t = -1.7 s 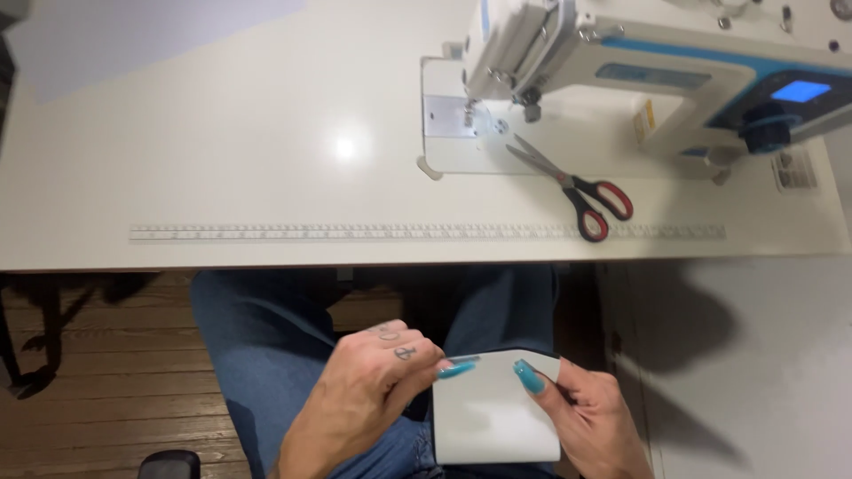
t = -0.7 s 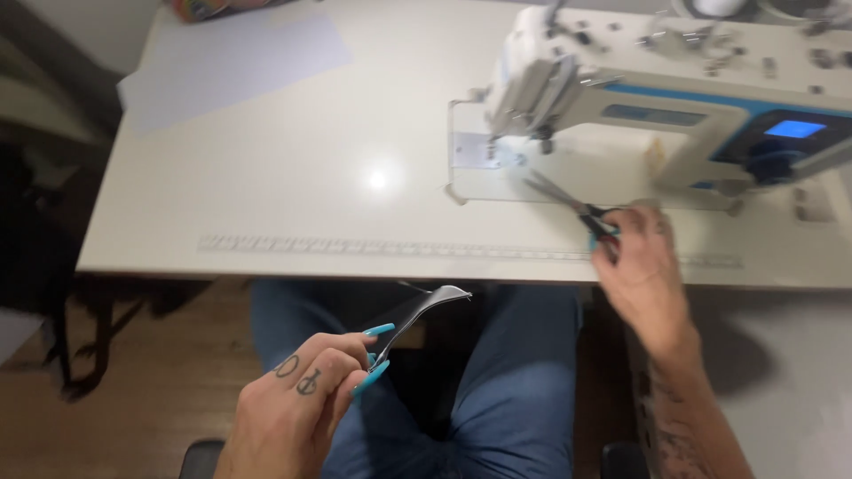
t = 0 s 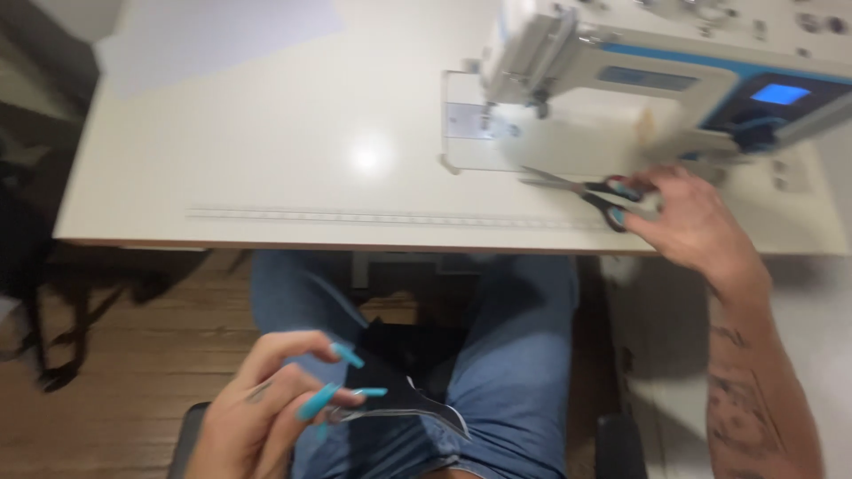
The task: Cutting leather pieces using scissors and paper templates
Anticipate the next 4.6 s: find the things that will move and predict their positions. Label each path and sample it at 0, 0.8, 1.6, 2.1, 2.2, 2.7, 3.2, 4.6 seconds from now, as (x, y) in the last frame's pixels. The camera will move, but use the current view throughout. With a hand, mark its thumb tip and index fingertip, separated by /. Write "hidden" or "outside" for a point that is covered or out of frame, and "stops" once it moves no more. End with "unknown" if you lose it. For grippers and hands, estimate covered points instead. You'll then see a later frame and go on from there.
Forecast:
red and black handled scissors: (583, 189) (595, 224) (533, 469) outside outside outside outside (466, 448)
black leather strip with white backing: (393, 406) (420, 468) outside outside outside outside outside (425, 410)
left hand: (313, 381)/(346, 406) (378, 383)/(410, 401) (388, 409)/(402, 455) (402, 414)/(402, 465) (403, 412)/(407, 459) (410, 399)/(425, 439) (421, 411)/(436, 446) outside
right hand: (631, 215)/(629, 183) (637, 242)/(636, 213) (572, 475)/(548, 427) outside outside outside outside outside/(468, 468)

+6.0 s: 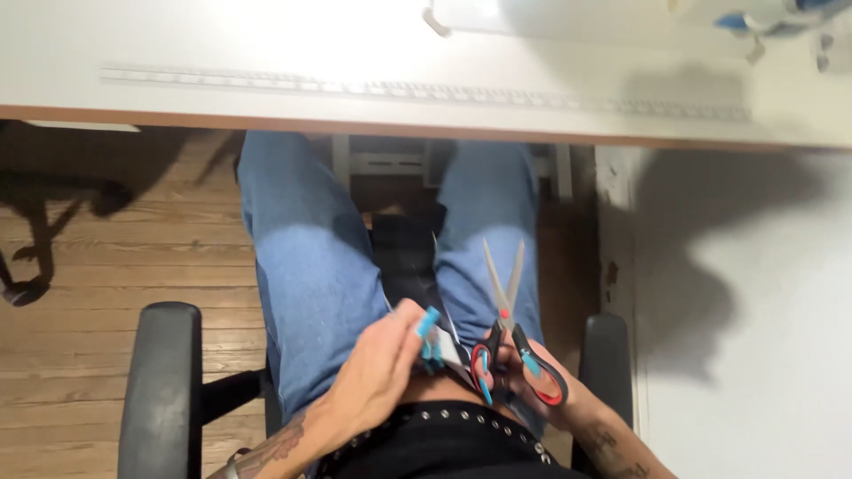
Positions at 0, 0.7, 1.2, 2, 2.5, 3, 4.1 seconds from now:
red and black handled scissors: (506, 319) (542, 327) (586, 301) (533, 348) (550, 340) (576, 307) (633, 261)
black leather strip with white backing: (429, 326) (457, 288) (459, 288) (464, 332) (483, 382) (494, 379) (502, 315)
left hand: (420, 325)/(421, 347) (457, 338)/(427, 302) (472, 321)/(434, 248) (449, 296)/(437, 293) (466, 353)/(468, 340) (488, 347)/(486, 337) (481, 301)/(475, 302)
right hand: (513, 332)/(489, 367) (540, 355)/(517, 349) (562, 317)/(576, 313) (591, 368)/(586, 343) (598, 364)/(607, 340) (579, 346)/(610, 337) (532, 324)/(553, 277)

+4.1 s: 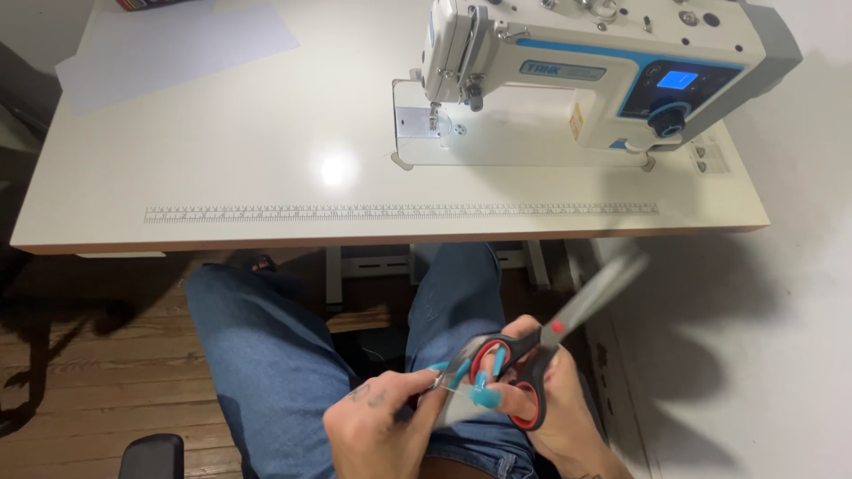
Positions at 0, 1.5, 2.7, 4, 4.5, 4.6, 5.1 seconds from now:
red and black handled scissors: (554, 333) (505, 373) (549, 293) (539, 375) (553, 385) (561, 390) (544, 389)
black leather strip with white backing: (459, 386) (481, 446) (461, 333) (448, 422) (457, 421) (453, 421) (444, 424)
left hand: (442, 375)/(436, 376) (494, 402)/(454, 418) (438, 383)/(435, 362) (422, 419)/(453, 372) (441, 405)/(466, 376) (439, 402)/(461, 379) (435, 419)/(459, 382)
right hand: (482, 391)/(500, 352) (564, 356)/(553, 353) (487, 337)/(496, 323) (540, 355)/(579, 349) (548, 377)/(596, 344) (553, 384)/(607, 348) (568, 363)/(604, 348)

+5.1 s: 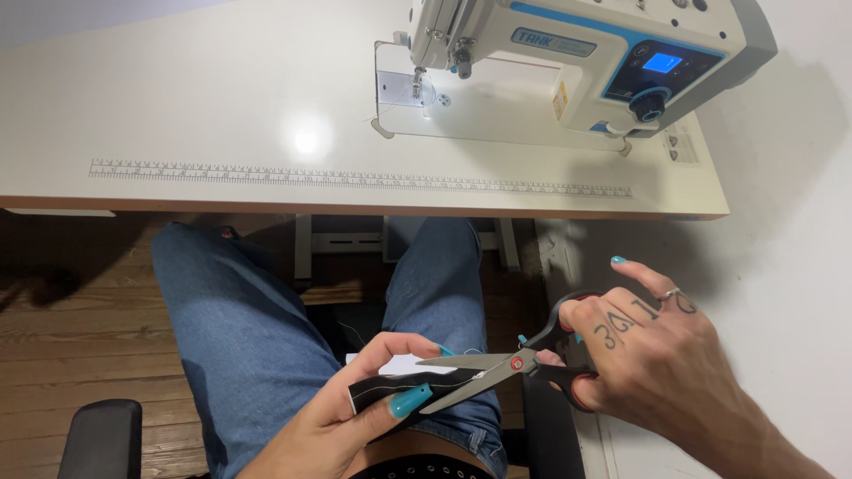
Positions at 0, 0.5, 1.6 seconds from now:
right hand: (544, 337)/(580, 323) (581, 332)/(583, 325) (571, 348)/(595, 343)

